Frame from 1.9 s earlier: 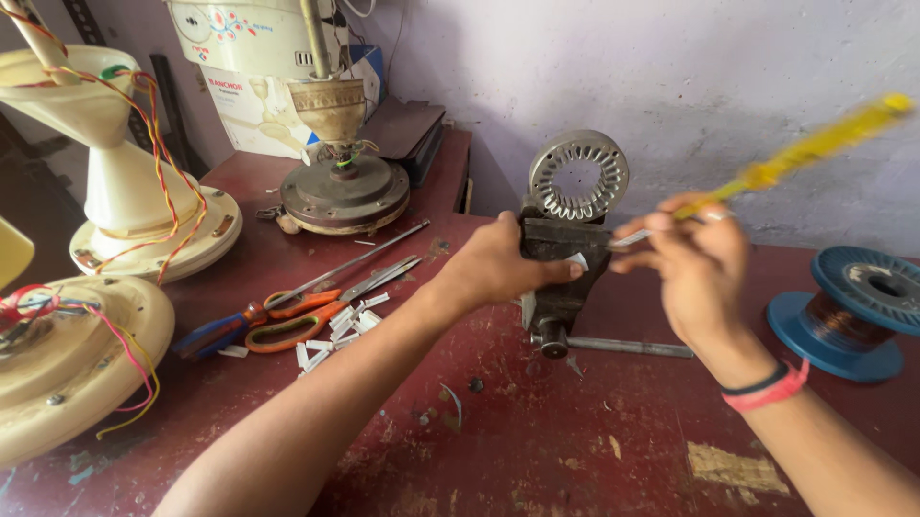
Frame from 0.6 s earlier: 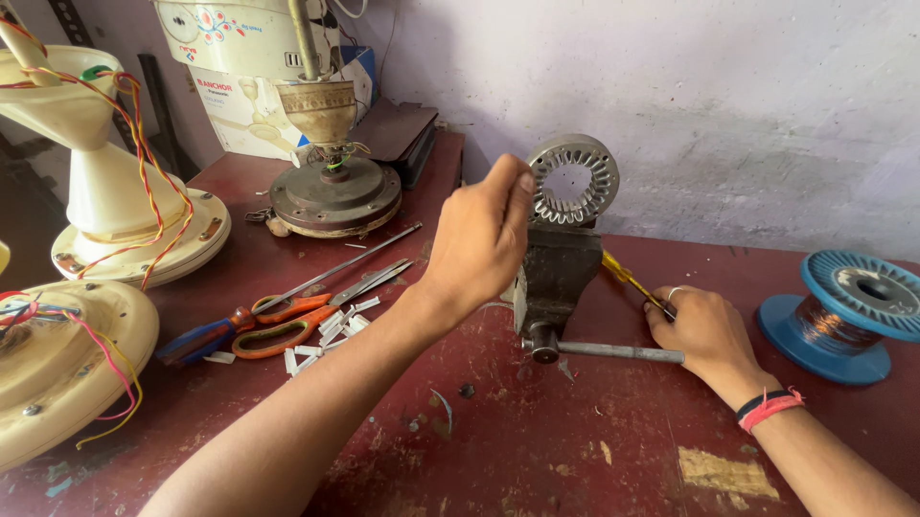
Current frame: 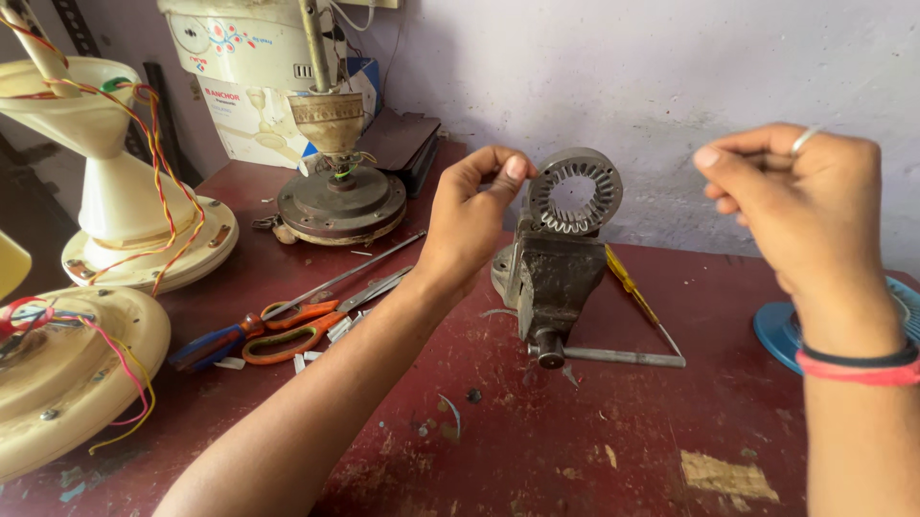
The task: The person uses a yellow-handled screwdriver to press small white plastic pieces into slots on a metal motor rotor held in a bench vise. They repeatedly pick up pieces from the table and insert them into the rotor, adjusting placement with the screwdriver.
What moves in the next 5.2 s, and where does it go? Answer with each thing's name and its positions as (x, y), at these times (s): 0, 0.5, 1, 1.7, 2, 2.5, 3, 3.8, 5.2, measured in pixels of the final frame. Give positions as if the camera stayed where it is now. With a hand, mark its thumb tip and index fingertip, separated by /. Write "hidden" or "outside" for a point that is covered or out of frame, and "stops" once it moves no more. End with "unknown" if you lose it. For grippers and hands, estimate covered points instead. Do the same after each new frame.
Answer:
small white plastic piece: hidden (536, 205) (594, 192) (590, 225) (587, 225) (587, 223) (585, 225) (585, 225) hidden
left hand: (524, 158)/(538, 174) (520, 173)/(539, 194) (553, 190)/(566, 205) (566, 289)/(575, 226) (569, 297)/(579, 219) (568, 288)/(584, 222) (529, 231)/(499, 182) (537, 239)/(521, 188) (382, 303)/(366, 284)
right hand: (709, 160)/(711, 156) (541, 225)/(541, 200) (602, 201)/(605, 191) (598, 235)/(600, 222) (592, 239)/(595, 230) (588, 243)/(587, 223) (602, 228)/(628, 226) (592, 233)/(628, 164) (581, 223)/(587, 191)

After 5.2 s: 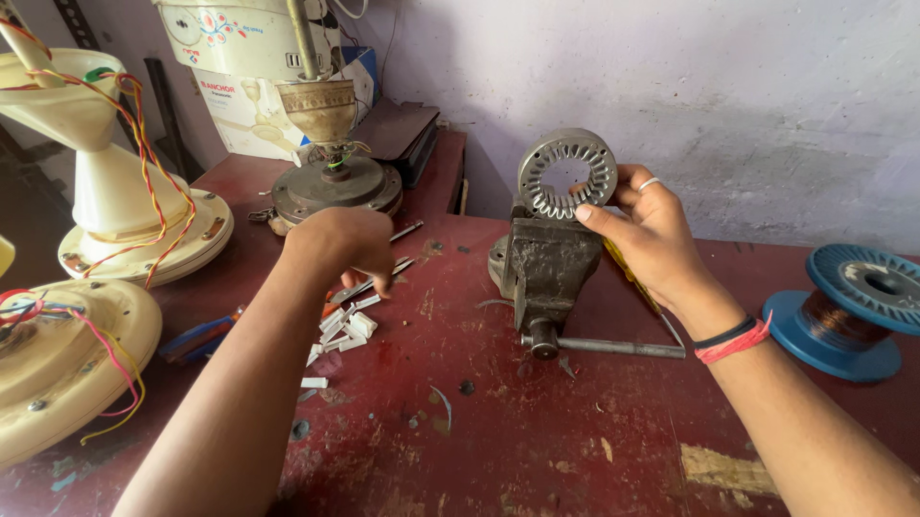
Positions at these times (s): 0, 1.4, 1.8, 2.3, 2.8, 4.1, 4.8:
small white plastic piece: hidden (538, 223) (558, 229) (546, 231) (425, 380) (315, 370) (526, 227)
left hand: (383, 294)/(367, 276) (533, 213)/(533, 206) (546, 217)/(540, 217) (545, 210)/(528, 232) (544, 234)/(507, 230) (453, 148)/(432, 147) (516, 232)/(530, 203)
right hand: (584, 210)/(590, 178) (603, 191)/(612, 167) (580, 220)/(578, 210) (568, 243)/(558, 228) (570, 257)/(557, 260) (319, 404)/(312, 389) (549, 233)/(545, 225)

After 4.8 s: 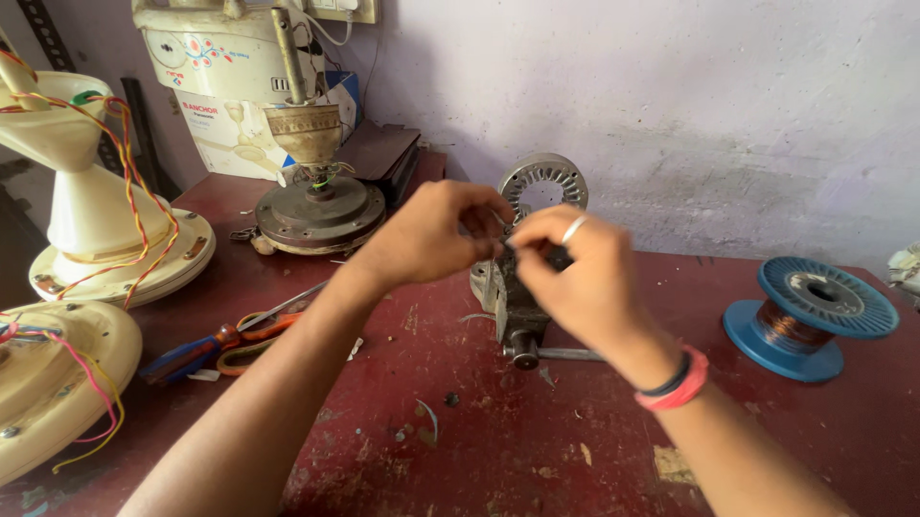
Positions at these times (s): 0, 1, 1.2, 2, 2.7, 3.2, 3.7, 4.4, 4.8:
yellow-handled screwdriver: (582, 256) (582, 256) (582, 256) (582, 256) (582, 256) (582, 256) (668, 179) (739, 323) (701, 342)
small white plastic piece: (505, 241) (531, 247) (531, 249) (528, 259) (542, 258) (544, 258) (540, 277) (546, 284) (539, 285)
left hand: (495, 247)/(508, 219) (524, 246)/(511, 247) (519, 244)/(507, 257) (519, 250)/(494, 250) (521, 269)/(532, 257) (532, 271)/(535, 260) (525, 285)/(531, 275) (531, 299)/(536, 282) (541, 288)/(509, 279)
right hand: (527, 247)/(522, 239) (541, 249)/(531, 236) (541, 248)/(529, 234) (545, 259)/(536, 252) (639, 242)/(643, 235) (632, 335)/(644, 333) (676, 235)/(680, 234) (625, 291)/(635, 273) (600, 307)/(609, 292)

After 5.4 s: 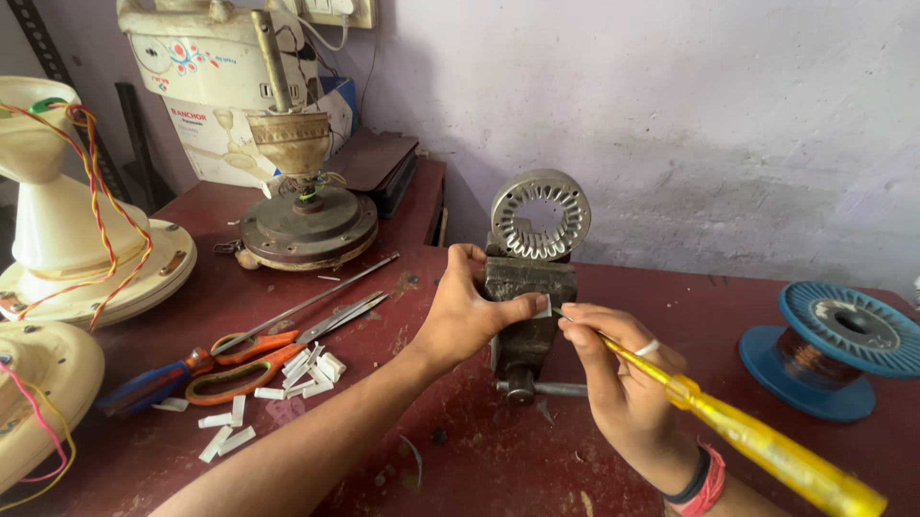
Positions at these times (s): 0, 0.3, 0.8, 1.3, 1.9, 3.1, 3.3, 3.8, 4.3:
yellow-handled screwdriver: (693, 399) (669, 437) (656, 438) (643, 441) (632, 447) (638, 450) (633, 450) (649, 452) (636, 444)
left hand: (541, 301)/(490, 260) (537, 301)/(525, 280) (539, 296)/(531, 276) (542, 296)/(536, 272) (541, 292)/(530, 266) (547, 296)/(531, 267) (544, 296)/(530, 269) (542, 300)/(532, 271) (543, 306)/(534, 277)
right hand: (578, 331)/(577, 319) (569, 327)/(573, 316) (564, 324)/(572, 317) (557, 325)/(565, 319) (553, 323)/(559, 321) (558, 324)/(566, 325) (555, 325)/(566, 329) (561, 329)/(570, 324) (554, 324)/(563, 321)

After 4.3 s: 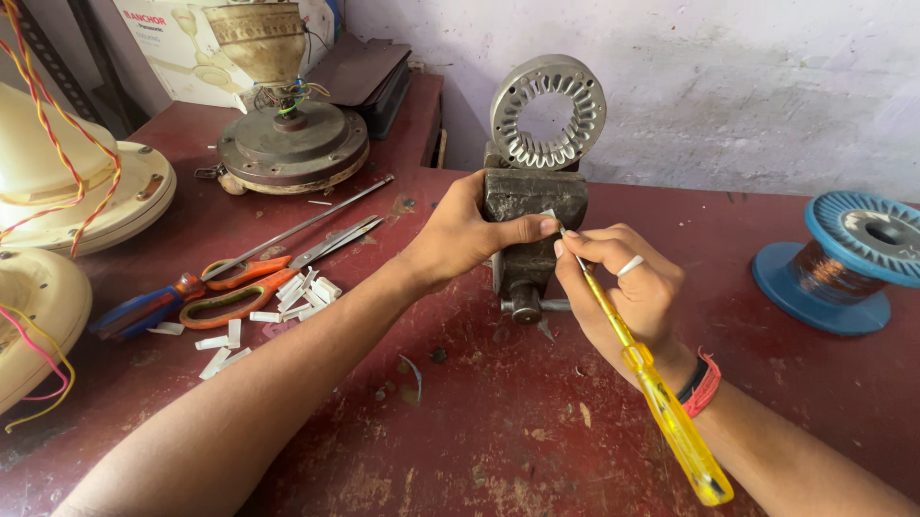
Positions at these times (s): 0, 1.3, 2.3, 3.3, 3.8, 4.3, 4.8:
yellow-handled screwdriver: (641, 360) (655, 341) (669, 344) (677, 348) (673, 348) (673, 338) (686, 340)

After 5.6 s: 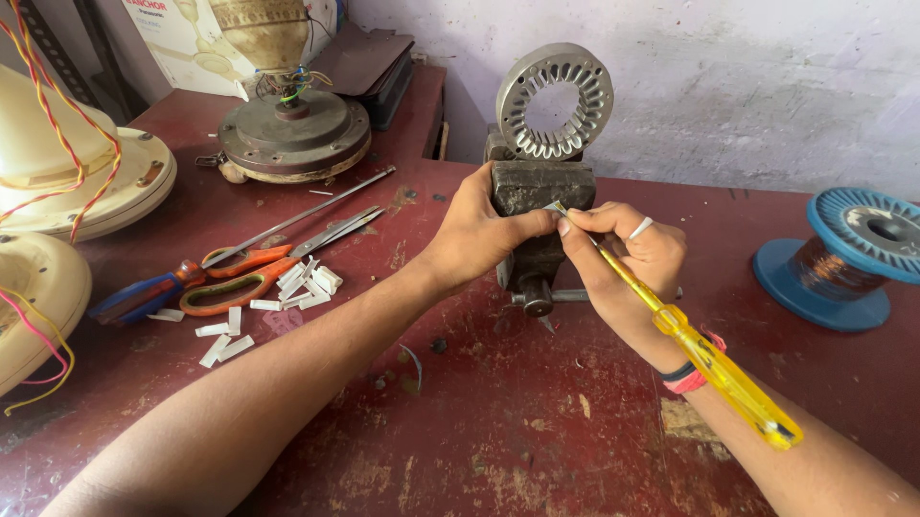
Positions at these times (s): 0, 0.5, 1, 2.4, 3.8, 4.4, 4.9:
yellow-handled screwdriver: (674, 325) (679, 329) (679, 327) (624, 337) (677, 381) (671, 450) (676, 431)
small white plastic piece: (553, 208) (556, 209) (557, 208) (520, 239) (498, 359) (522, 381) (498, 363)
left hand: (552, 218)/(538, 178) (555, 218)/(541, 181) (557, 218)/(543, 180) (524, 240)/(494, 202) (505, 350)/(501, 345) (512, 387)/(501, 382) (508, 366)/(463, 351)
right hand: (568, 222)/(573, 220) (572, 223)/(579, 225) (573, 219)/(581, 221) (568, 218)/(579, 218) (581, 264)/(590, 262) (534, 354)/(536, 344) (542, 334)/(546, 325)

